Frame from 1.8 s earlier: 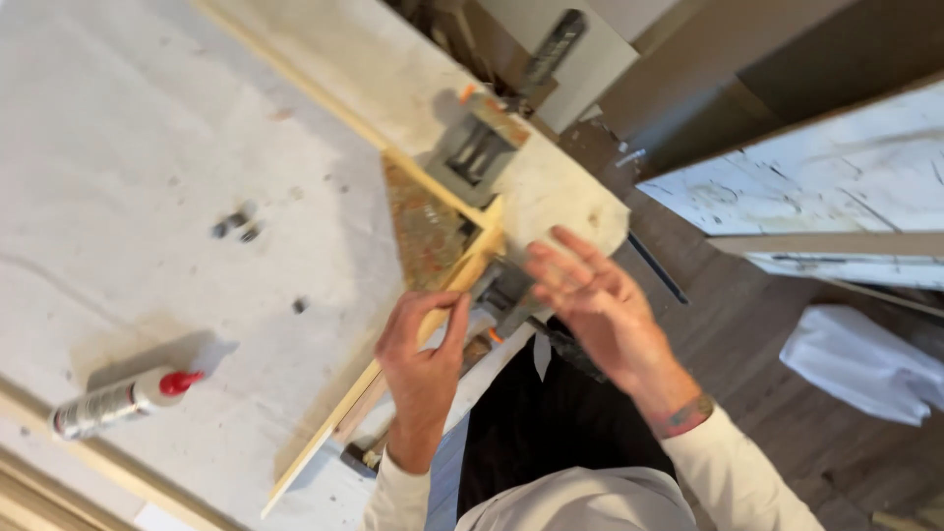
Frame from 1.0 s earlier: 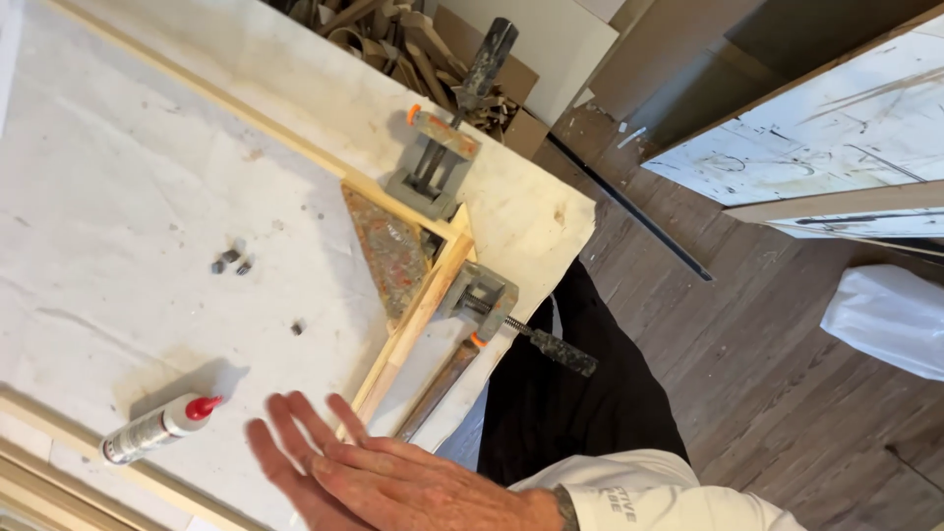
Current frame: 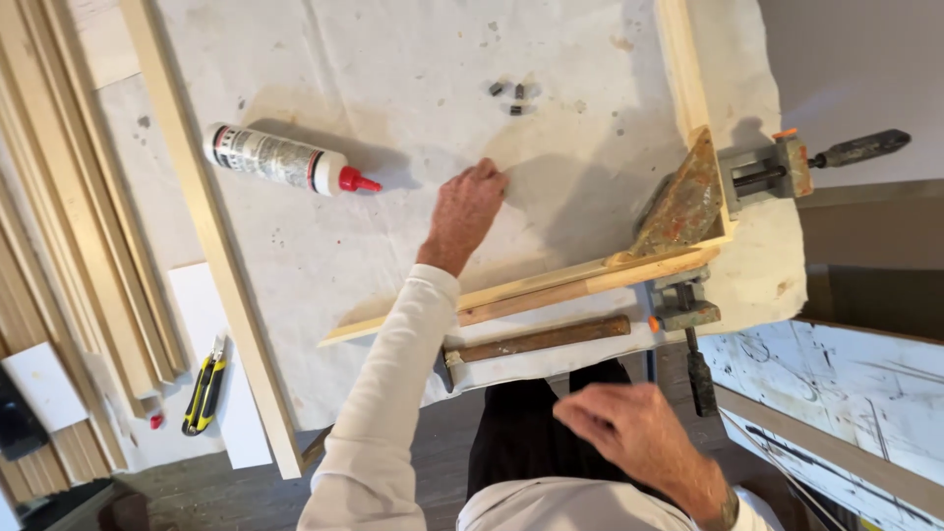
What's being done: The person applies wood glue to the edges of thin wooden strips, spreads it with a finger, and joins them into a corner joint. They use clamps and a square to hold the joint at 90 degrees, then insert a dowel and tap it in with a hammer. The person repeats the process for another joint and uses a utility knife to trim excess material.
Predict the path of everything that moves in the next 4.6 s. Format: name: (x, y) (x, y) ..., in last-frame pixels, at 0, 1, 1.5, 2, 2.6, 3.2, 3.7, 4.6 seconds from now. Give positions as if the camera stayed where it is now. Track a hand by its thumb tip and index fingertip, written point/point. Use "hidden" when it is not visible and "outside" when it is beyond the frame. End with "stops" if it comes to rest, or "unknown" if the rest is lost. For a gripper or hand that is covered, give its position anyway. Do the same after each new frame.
wooden-handled hammer: (524, 344) (524, 344) (524, 344) (524, 344) (524, 344) (524, 344) (505, 403) (836, 196)
small stack of metal V-nails: (521, 225) (561, 297) (568, 305) (573, 303) (538, 245) (515, 205) stops
single metal V-nail: hidden hidden hidden (603, 304) (623, 276) (503, 394) hidden hidden
left hand: (498, 195)/(500, 192) (573, 322)/(570, 278) (565, 312)/(568, 281) (565, 302)/(576, 288) (522, 227)/(527, 204) (494, 403)/(494, 400) (620, 492)/(622, 486) (728, 263)/(729, 260)
right hand: (562, 410)/(567, 411) (570, 318)/(570, 302) (565, 319)/(570, 300) (593, 312)/(605, 298) (625, 284)/(615, 289) (519, 394)/(520, 368) (558, 420)/(548, 391) (812, 267)/(839, 262)

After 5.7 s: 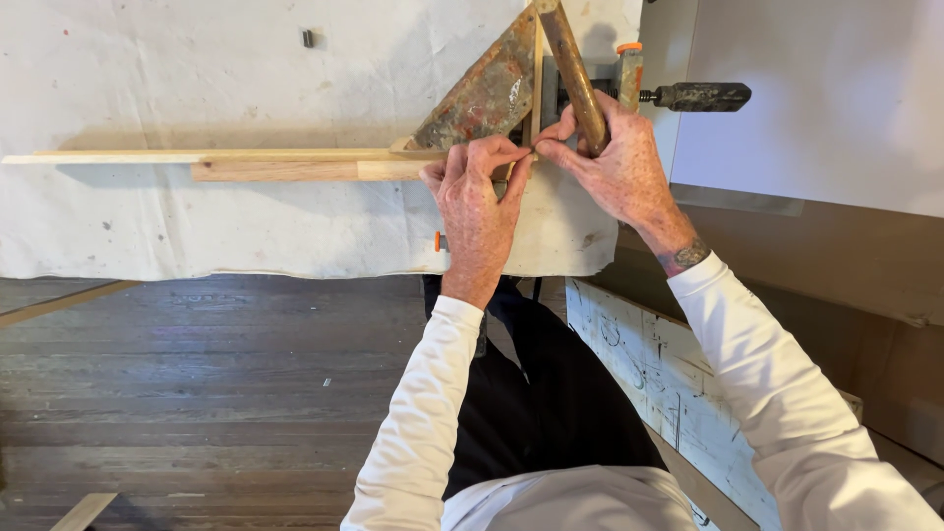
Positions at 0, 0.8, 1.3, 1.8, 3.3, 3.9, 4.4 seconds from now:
wooden-handled hammer: (568, 62) (573, 54) (573, 50) (573, 49) (664, 198) (631, 219) (617, 220)
right hand: (541, 147)/(565, 139) (541, 148)/(566, 136) (539, 147)/(566, 138) (540, 146)/(566, 137) (652, 255)/(657, 242) (655, 318)/(649, 289) (647, 318)/(644, 292)

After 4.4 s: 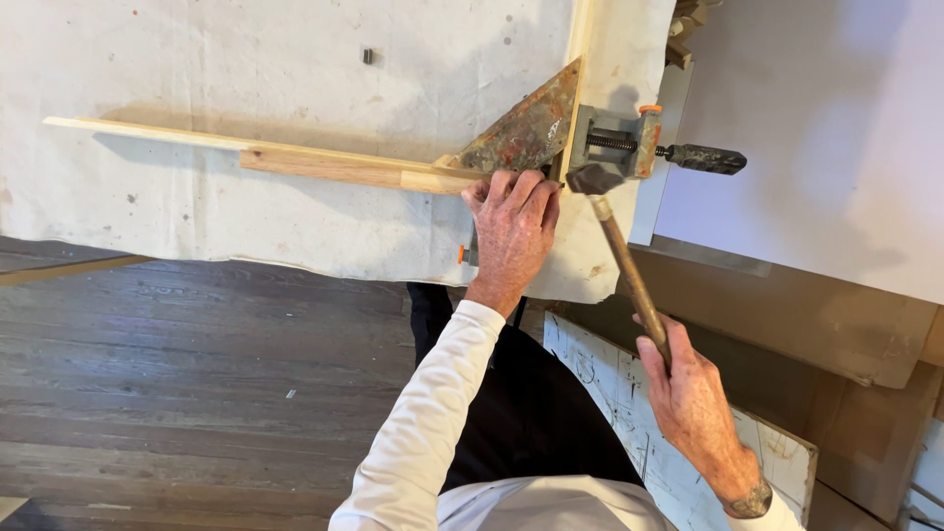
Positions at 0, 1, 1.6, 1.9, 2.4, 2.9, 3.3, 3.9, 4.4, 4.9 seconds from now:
wooden-handled hammer: (621, 254) (673, 263) (632, 257) (686, 265) (658, 253) (732, 272) (653, 268) (748, 275) (621, 235) (723, 252)
left hand: (550, 188)/(550, 193) (555, 218)/(534, 110) (548, 213)/(546, 113) (546, 209)/(542, 113) (544, 210)/(541, 112) (544, 206)/(542, 114) (542, 211)/(540, 114) (546, 208)/(542, 112) (546, 212)/(545, 113) (549, 215)/(541, 113)
right hand: (643, 344)/(640, 321) (686, 367)/(676, 342) (656, 342)/(656, 332) (676, 350)/(674, 335) (669, 340)/(666, 331) (690, 356)/(688, 349) (666, 345)/(669, 332) (695, 350)/(690, 340) (654, 337)/(655, 327) (703, 355)/(687, 350)

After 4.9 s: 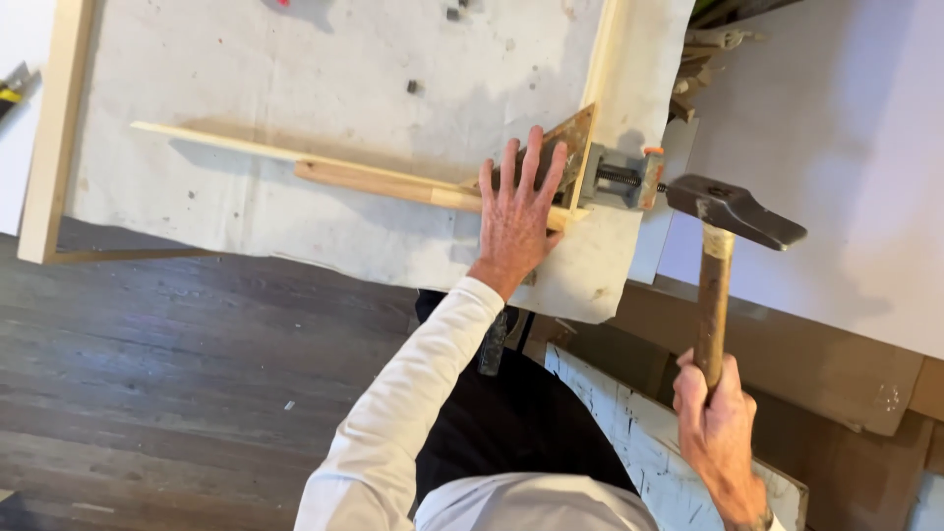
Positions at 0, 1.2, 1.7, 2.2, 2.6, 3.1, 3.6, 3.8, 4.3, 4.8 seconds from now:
wooden-handled hammer: (715, 277) (279, 219) (323, 214) stops
left hand: (561, 236)/(560, 145) (362, 366)/(337, 391) (511, 344)/(496, 338) (515, 334)/(498, 346) (519, 346)/(486, 350) (506, 349)/(482, 342) (481, 338)/(508, 351) (492, 345)/(505, 356) (497, 356)/(489, 351) (470, 332)/(496, 342)
right hand: (694, 368)/(680, 364) (345, 253)/(339, 220) (687, 220)/(696, 191) (662, 214)/(696, 211) (666, 215)/(675, 205) (724, 160)/(703, 221) (715, 202)/(712, 208) (706, 218)/(722, 197) (717, 194)/(713, 215) (706, 231)/(729, 189)

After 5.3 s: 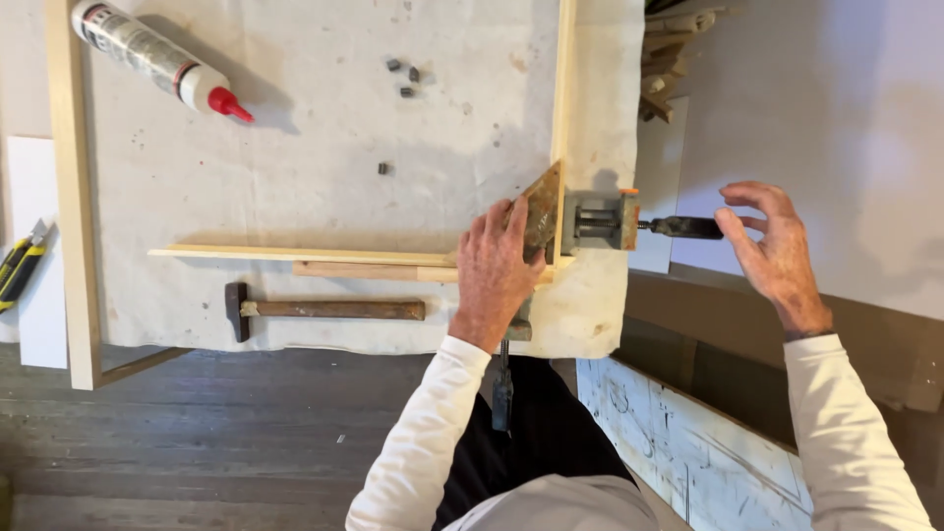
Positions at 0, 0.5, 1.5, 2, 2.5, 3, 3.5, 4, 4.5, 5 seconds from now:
L-shaped wooden frame half: (420, 258) (420, 258) (490, 269) (405, 408) hidden outside outside outside outside (15, 387)
paint-stained triangular block: (534, 214) (515, 203) (458, 178) stops
metal corner clamp with two black handles: (594, 223) (595, 227) (566, 232) stops
left hand: (541, 258)/(520, 203) (523, 239)/(494, 181) (480, 285)/(463, 268) outside unknown
right hand: (722, 218)/(724, 198) (725, 203)/(699, 230) (572, 95)/(603, 61) outside unknown

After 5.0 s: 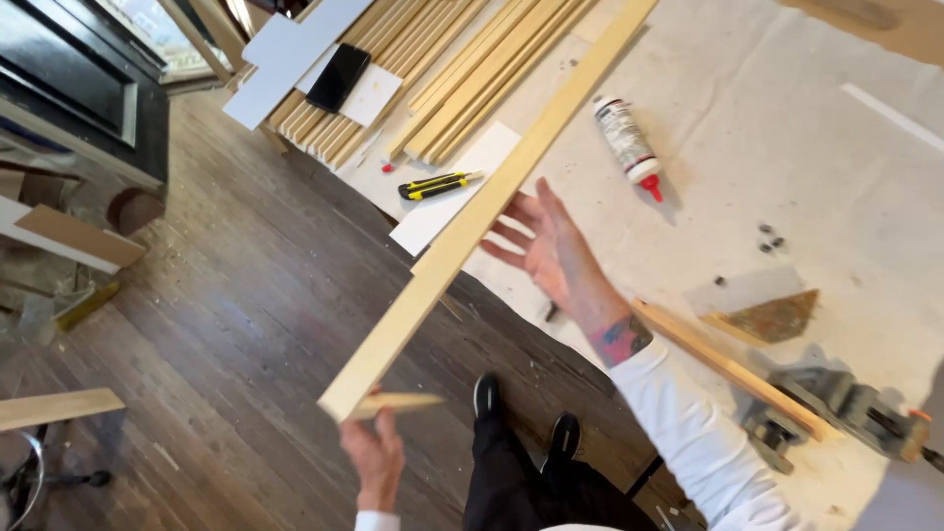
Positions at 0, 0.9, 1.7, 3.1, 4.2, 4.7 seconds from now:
L-shaped wooden frame half: (457, 243) (489, 171) (508, 137) (521, 121) stops
L-shaped wooden frame half: (519, 151) (519, 151) (519, 151) (519, 151) (548, 126) (540, 126)
yellow and black utility knife: (437, 186) (437, 186) (440, 171) (420, 162) stops
white rectangular card strip: (454, 192) (454, 192) (454, 192) (374, 166) (409, 189) (417, 184)
left hand: (380, 405)/(372, 389) (403, 296)/(399, 274) (425, 203)/(429, 178) (374, 225)/(358, 218) (420, 244)/(414, 221) (429, 243)/(422, 219)
right hand: (542, 182)/(499, 191) (483, 166)/(495, 168) (485, 149)/(512, 166) (495, 135)/(519, 144) (496, 181)/(533, 153) (506, 162)/(540, 142)

